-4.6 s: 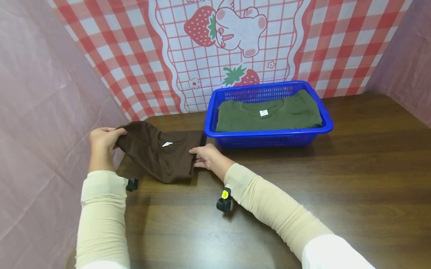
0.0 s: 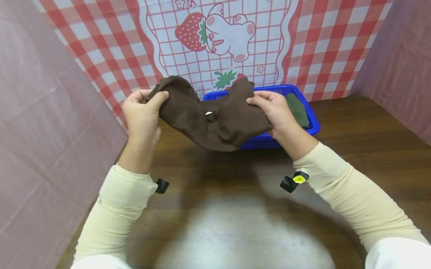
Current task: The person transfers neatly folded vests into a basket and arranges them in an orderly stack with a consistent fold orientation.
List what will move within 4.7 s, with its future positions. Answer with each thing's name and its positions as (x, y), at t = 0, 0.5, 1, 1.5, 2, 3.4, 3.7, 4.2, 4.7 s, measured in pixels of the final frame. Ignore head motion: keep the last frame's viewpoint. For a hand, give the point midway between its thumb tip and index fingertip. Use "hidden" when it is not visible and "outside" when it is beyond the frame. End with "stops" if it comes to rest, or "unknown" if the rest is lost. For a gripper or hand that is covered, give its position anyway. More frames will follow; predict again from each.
folded brown vest: (209, 120) (228, 120) (242, 117) (252, 106) (255, 95) (254, 118) stops
left hand: (169, 93) (188, 95) (198, 95) (205, 91) (205, 81) (217, 115) (217, 121) (217, 126) (212, 119)
right hand: (249, 98) (267, 97) (286, 94) (299, 81) (301, 71) (299, 98) (299, 102) (300, 109) (293, 123)

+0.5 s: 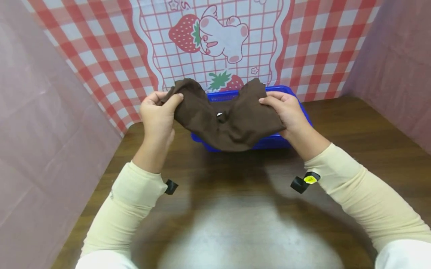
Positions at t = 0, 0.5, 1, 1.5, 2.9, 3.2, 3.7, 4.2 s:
folded brown vest: (222, 121) (236, 117) (246, 107) (249, 96) (249, 119) stops
left hand: (182, 96) (193, 96) (199, 91) (200, 82) (212, 116) (212, 122) (212, 127) (207, 120)
right hand: (261, 97) (279, 95) (292, 82) (294, 72) (292, 99) (292, 102) (294, 110) (287, 123)

